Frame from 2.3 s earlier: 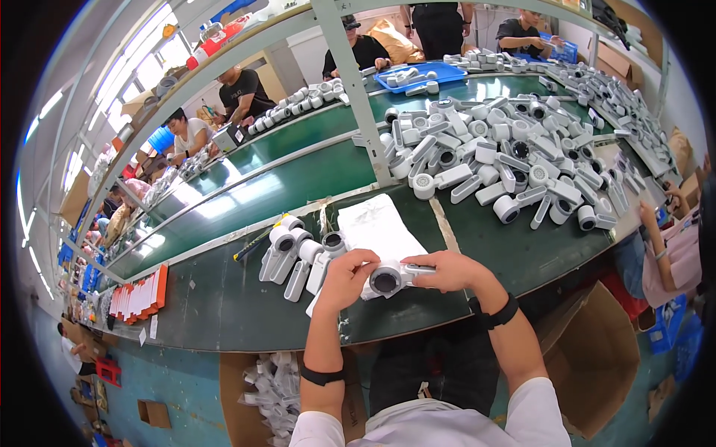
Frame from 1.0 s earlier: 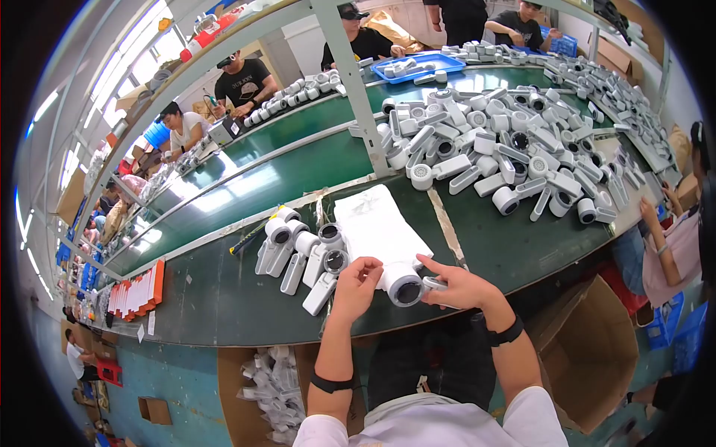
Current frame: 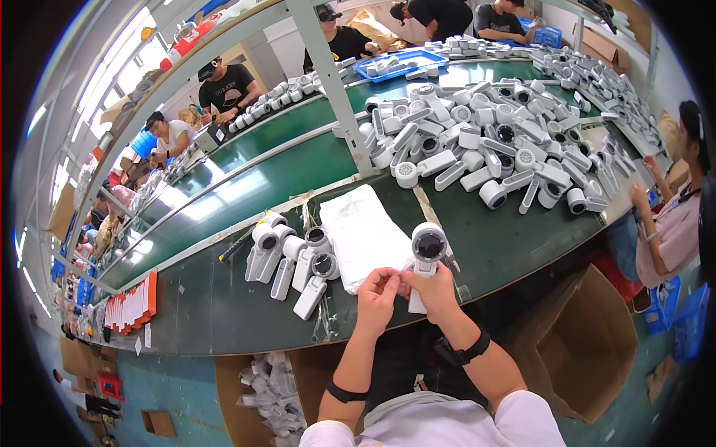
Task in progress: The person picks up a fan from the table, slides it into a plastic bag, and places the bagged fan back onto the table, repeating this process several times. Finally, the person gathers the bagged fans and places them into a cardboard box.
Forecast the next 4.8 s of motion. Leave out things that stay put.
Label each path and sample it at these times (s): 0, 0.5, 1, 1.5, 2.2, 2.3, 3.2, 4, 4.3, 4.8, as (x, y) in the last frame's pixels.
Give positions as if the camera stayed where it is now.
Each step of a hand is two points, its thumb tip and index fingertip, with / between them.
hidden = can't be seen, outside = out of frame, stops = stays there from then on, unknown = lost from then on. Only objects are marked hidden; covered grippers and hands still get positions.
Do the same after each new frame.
white handheld fan: (424, 263) (442, 264) (435, 262) (454, 262) (421, 282) (425, 274) (431, 268) (428, 267) (413, 265) (399, 266)
clear plastic bag: (388, 272) (387, 270) (390, 275) (401, 273) (401, 265) (406, 262) (415, 243) (423, 262) (415, 260) (402, 261)
left hand: (397, 276)/(399, 272) (369, 270)/(370, 266) (372, 269)/(374, 265) (384, 268)/(384, 261) (390, 269)/(394, 266) (391, 270)/(393, 264) (418, 286)/(417, 271) (430, 311)/(421, 296) (416, 308)/(396, 285) (398, 290)/(384, 275)
right hand: (406, 272)/(413, 264) (416, 274)/(428, 265) (411, 275)/(422, 264) (434, 273)/(443, 265) (421, 296)/(416, 270) (422, 289)/(423, 265) (423, 273)/(427, 254) (431, 251)/(419, 271) (427, 251)/(417, 270) (418, 262)/(423, 267)

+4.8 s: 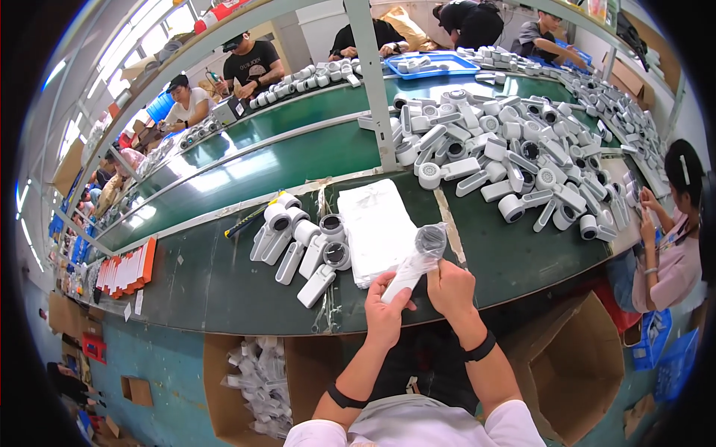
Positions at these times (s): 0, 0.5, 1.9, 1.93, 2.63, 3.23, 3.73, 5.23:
white handheld fan: (414, 266) (397, 255) (229, 294) (227, 292) (237, 289) stops
clear plastic bag: (417, 261) (401, 257) (229, 294) (227, 293) (236, 286) stops
white handheld fan: (524, 203) (524, 203) (524, 203) (524, 203) (522, 209) (495, 233) (425, 293) (417, 267)
left hand: (408, 289)/(395, 273) (386, 280)/(378, 271) (238, 285)/(218, 283) (233, 287)/(212, 285) (347, 286)/(340, 270) (392, 262)/(388, 259) (386, 247)/(385, 244) (389, 259)/(386, 251)
right hand: (430, 265)/(434, 270) (434, 278)/(432, 269) (400, 318)/(397, 300) (406, 312)/(403, 295) (532, 207)/(529, 195) (490, 251)/(495, 241) (428, 301)/(427, 283) (418, 273)/(420, 252)

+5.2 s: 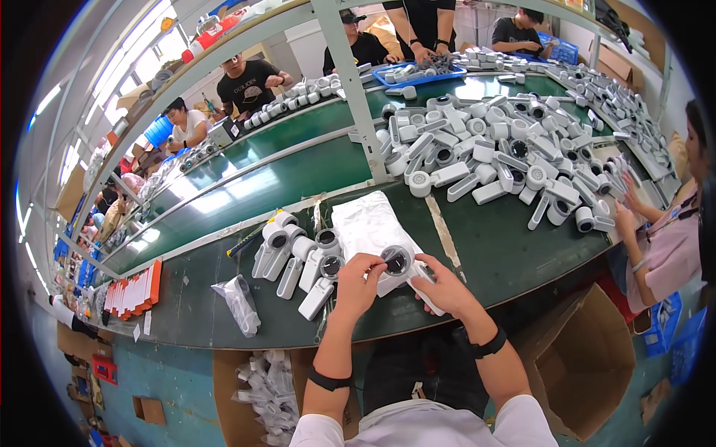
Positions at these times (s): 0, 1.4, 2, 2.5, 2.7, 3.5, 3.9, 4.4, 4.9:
white handheld fan: (412, 274) (347, 272) (220, 313) (225, 300) stops
clear plastic bag: (383, 251) (353, 273) (219, 310) (224, 296) stops
white handheld fan: hidden hidden (514, 194) (514, 194) (514, 194) (512, 209) (472, 263) (443, 279) (441, 280)
left hand: (384, 268)/(381, 260) (361, 300)/(364, 286) (221, 327)/(213, 325) (213, 327)/(203, 324) (238, 324)/(229, 315) (379, 297)/(374, 285) (392, 277)/(388, 275) (385, 271)/(382, 267) (379, 262)/(376, 260)
right hand: (414, 280)/(415, 259) (389, 289)/(387, 279) (406, 301)/(405, 301) (438, 287)/(436, 281) (502, 242)/(506, 231) (520, 222)/(511, 206) (466, 279)/(465, 264) (428, 294)/(429, 287) (427, 286)/(427, 289)

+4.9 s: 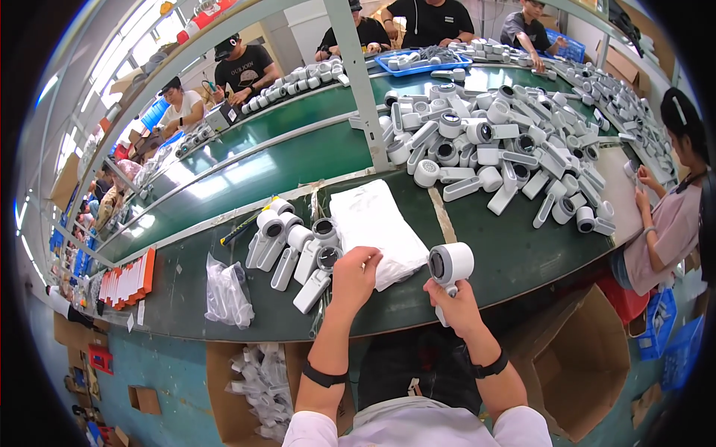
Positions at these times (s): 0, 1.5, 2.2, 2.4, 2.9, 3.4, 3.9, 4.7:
white handheld fan: (449, 279) (416, 286) (414, 280) (415, 277) (427, 256) (409, 256) (299, 262) (202, 293)
clear plastic bag: (380, 244) (385, 254) (385, 251) (389, 251) (421, 256) (407, 253) (313, 257) (201, 291)
left hand: (380, 254)/(377, 252) (386, 257)/(385, 253) (384, 264)/(382, 254) (382, 262)/(385, 253) (413, 303)/(420, 296) (408, 295)/(403, 272) (325, 295)/(319, 278) (217, 311)/(202, 309)
right hand: (429, 281)/(429, 284) (416, 301)/(419, 239) (403, 281)/(410, 264) (402, 278)/(410, 264) (410, 253)/(422, 244) (413, 256)/(413, 242) (388, 296)/(389, 287) (407, 295)/(406, 294)

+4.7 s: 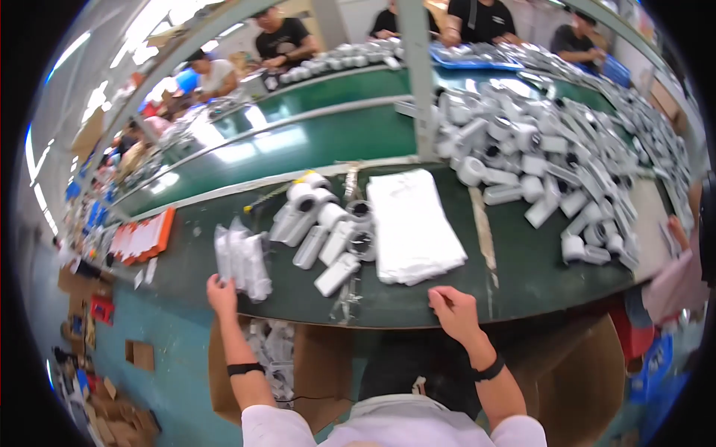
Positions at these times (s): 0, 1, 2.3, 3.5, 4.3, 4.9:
white handheld fan: (583, 251) (586, 258) (497, 256) (485, 317) (498, 277) (490, 268)
clear plastic bag: hidden (425, 233) (446, 267) (469, 269) (486, 254) (481, 249)
left hand: (236, 275)/(221, 272) (422, 260)/(419, 256) (441, 259)/(445, 260) (462, 287)/(464, 282) (459, 311)/(474, 302) (460, 282)/(462, 270)
right hand: (438, 293)/(437, 292) (590, 273)/(593, 257) (464, 274)/(478, 263) (485, 330)/(486, 287) (486, 288)/(501, 267) (476, 290)/(500, 257)

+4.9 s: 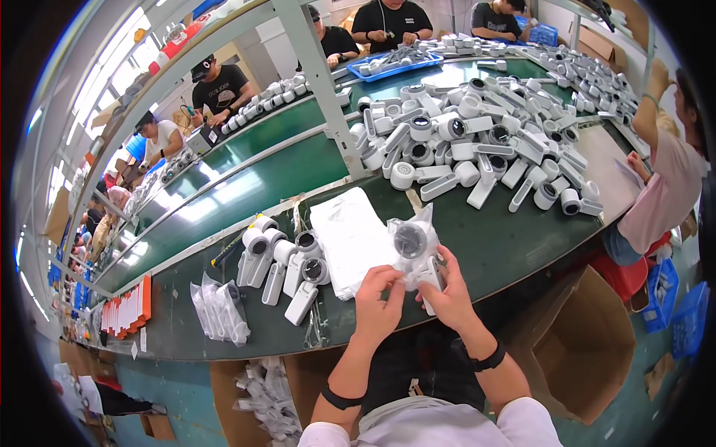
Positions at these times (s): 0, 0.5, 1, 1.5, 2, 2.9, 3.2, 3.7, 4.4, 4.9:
white handheld fan: (421, 260) (425, 252) (411, 255) (389, 268) (417, 254) (230, 310) (187, 338) (192, 322) stops
clear plastic bag: (413, 246) (426, 247) (407, 248) (390, 257) (416, 257) (240, 307) (190, 335) (191, 319) stops
white handheld fan: (305, 292) (305, 292) (305, 292) (305, 292) (305, 292) (305, 292) (305, 292) (305, 292) (303, 291) (290, 290)
left hand: (401, 282)/(399, 270) (430, 278)/(428, 267) (404, 270)/(402, 257) (421, 274)/(413, 268) (415, 317)/(410, 307) (270, 332)/(256, 321) (205, 353)/(193, 352) (203, 334)/(192, 333) (301, 315)/(284, 297) (312, 319)/(286, 309)
right hand: (421, 285)/(437, 247) (437, 273)/(450, 240) (426, 272)/(436, 238) (406, 293)/(421, 253) (428, 263)/(421, 260) (400, 301)/(399, 296) (410, 293)/(410, 292) (409, 294)/(411, 293) (472, 244)/(472, 242) (395, 313)/(392, 305)

